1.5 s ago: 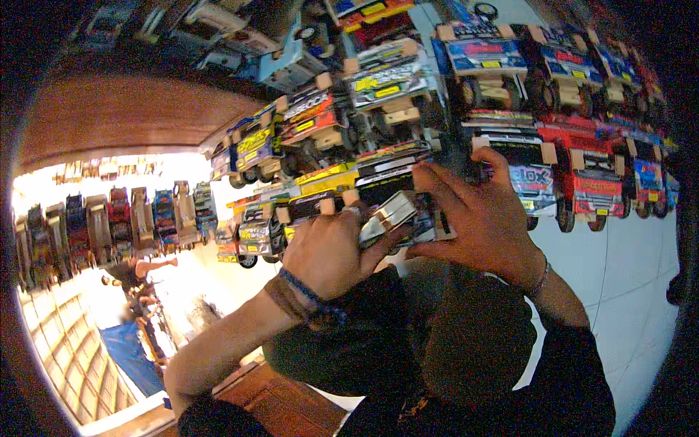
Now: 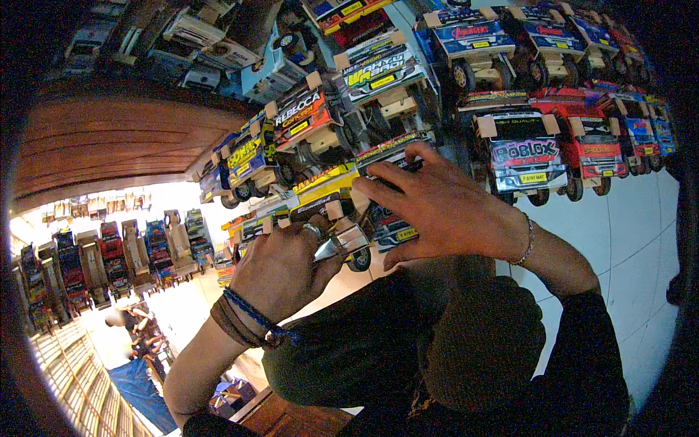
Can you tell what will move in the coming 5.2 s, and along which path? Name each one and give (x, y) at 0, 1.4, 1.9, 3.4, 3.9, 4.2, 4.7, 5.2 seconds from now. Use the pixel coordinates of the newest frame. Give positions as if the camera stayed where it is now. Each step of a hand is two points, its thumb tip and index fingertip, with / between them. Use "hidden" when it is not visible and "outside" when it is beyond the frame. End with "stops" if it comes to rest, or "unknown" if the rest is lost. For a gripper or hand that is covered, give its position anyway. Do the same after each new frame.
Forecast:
metal staple gun with yellow grip: (342, 239) (318, 241) (318, 115) (349, 61) (343, 71) (342, 78) (354, 70) (322, 76)
left hand: (340, 252)/(322, 226) (318, 261)/(290, 233) (319, 129)/(294, 105) (371, 74)/(311, 77) (372, 70)/(312, 81) (371, 76)/(325, 80) (388, 62)/(351, 75) (344, 40)/(324, 71)
right hand: (392, 262)/(363, 185) (387, 267)/(357, 172) (430, 110)/(401, 26) (407, 103)/(404, 50) (407, 102)/(406, 50) (406, 103)/(406, 51) (407, 104)/(401, 45) (383, 54)/(386, 15)

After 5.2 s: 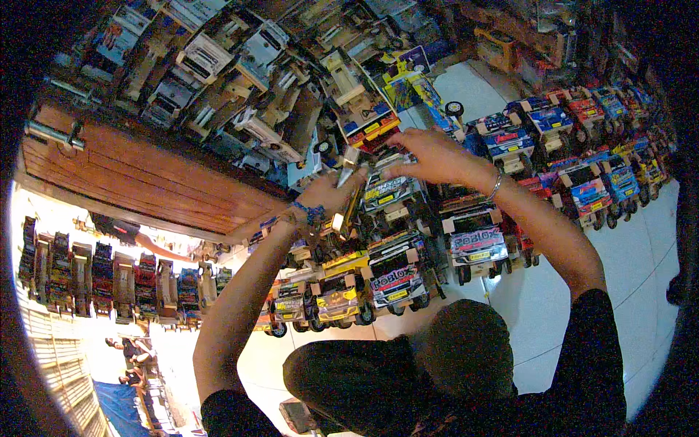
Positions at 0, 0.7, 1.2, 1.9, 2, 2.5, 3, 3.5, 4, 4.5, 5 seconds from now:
metal staple gun with yellow grip: (348, 188) (392, 143) (421, 140) (412, 177) (411, 176) (414, 176) (431, 166) (448, 166) (522, 233) (505, 239) (517, 238)
left hand: (363, 168)/(350, 182) (350, 96)/(388, 95) (384, 195)/(371, 147) (394, 213)/(382, 166) (395, 212)/(382, 169) (397, 215)/(383, 176) (400, 209)/(387, 176) (393, 210)/(383, 164) (472, 281)/(459, 208) (472, 272)/(460, 204) (475, 270)/(464, 214)
right hand: (385, 181)/(391, 146) (384, 131)/(385, 115) (414, 117)/(415, 135) (401, 164)/(418, 183) (401, 162)/(418, 184) (397, 158)/(423, 176) (428, 156)/(433, 145) (426, 143)/(443, 173) (513, 218)/(524, 226) (494, 218)/(504, 248) (507, 220)/(521, 221)

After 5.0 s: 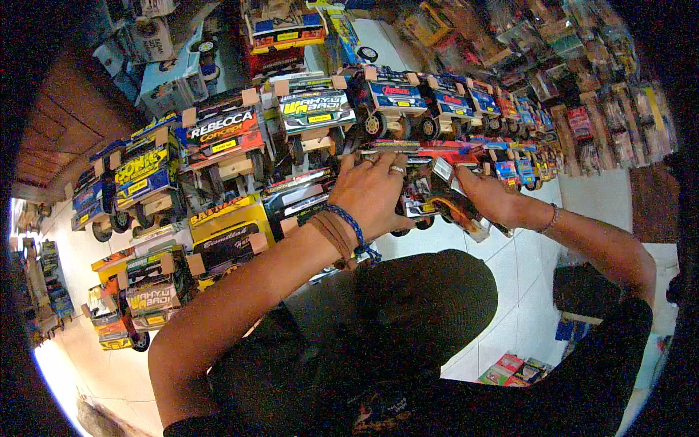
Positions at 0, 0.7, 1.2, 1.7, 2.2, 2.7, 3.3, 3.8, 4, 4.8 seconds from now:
metal staple gun with yellow grip: (453, 197) (444, 195) (468, 119) (455, 87) (434, 86) (425, 101) (427, 98) (432, 100) (427, 103) outside
left hand: (407, 226)/(397, 161) (407, 222)/(395, 159) (427, 177)/(390, 96) (427, 79)/(425, 50) (416, 81)/(408, 38) (375, 125)/(364, 73) (382, 123)/(366, 86) (386, 121)/(371, 84) (385, 123)/(369, 83) outside
right hand: (451, 178)/(453, 181) (444, 186)/(448, 188) (467, 74)/(443, 130) (446, 48)/(434, 101) (428, 72)/(424, 86) (412, 80)/(416, 111) (415, 77)/(416, 106) (431, 81)/(430, 97) (423, 86)/(422, 92) outside

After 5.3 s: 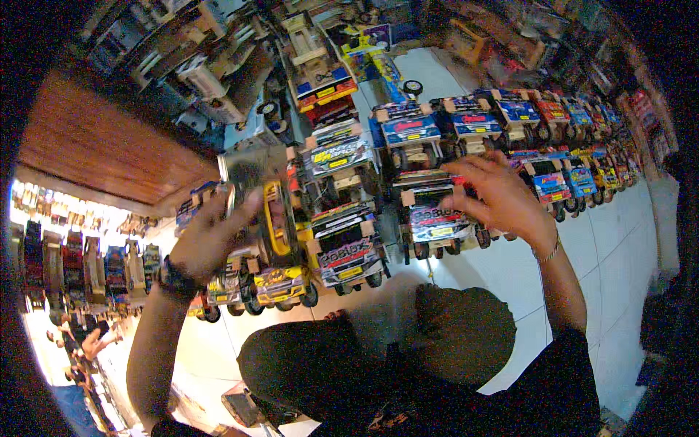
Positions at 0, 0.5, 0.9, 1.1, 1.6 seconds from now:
metal staple gun with yellow grip: (260, 202) (402, 210) (409, 210) (413, 209) (419, 208)
left hand: (260, 192)/(262, 189) (415, 237)/(381, 219) (423, 236)/(380, 225) (429, 232)/(388, 217) (436, 232)/(404, 220)
right hand: (449, 214)/(448, 169) (447, 255)/(457, 184) (442, 250)/(453, 185) stops

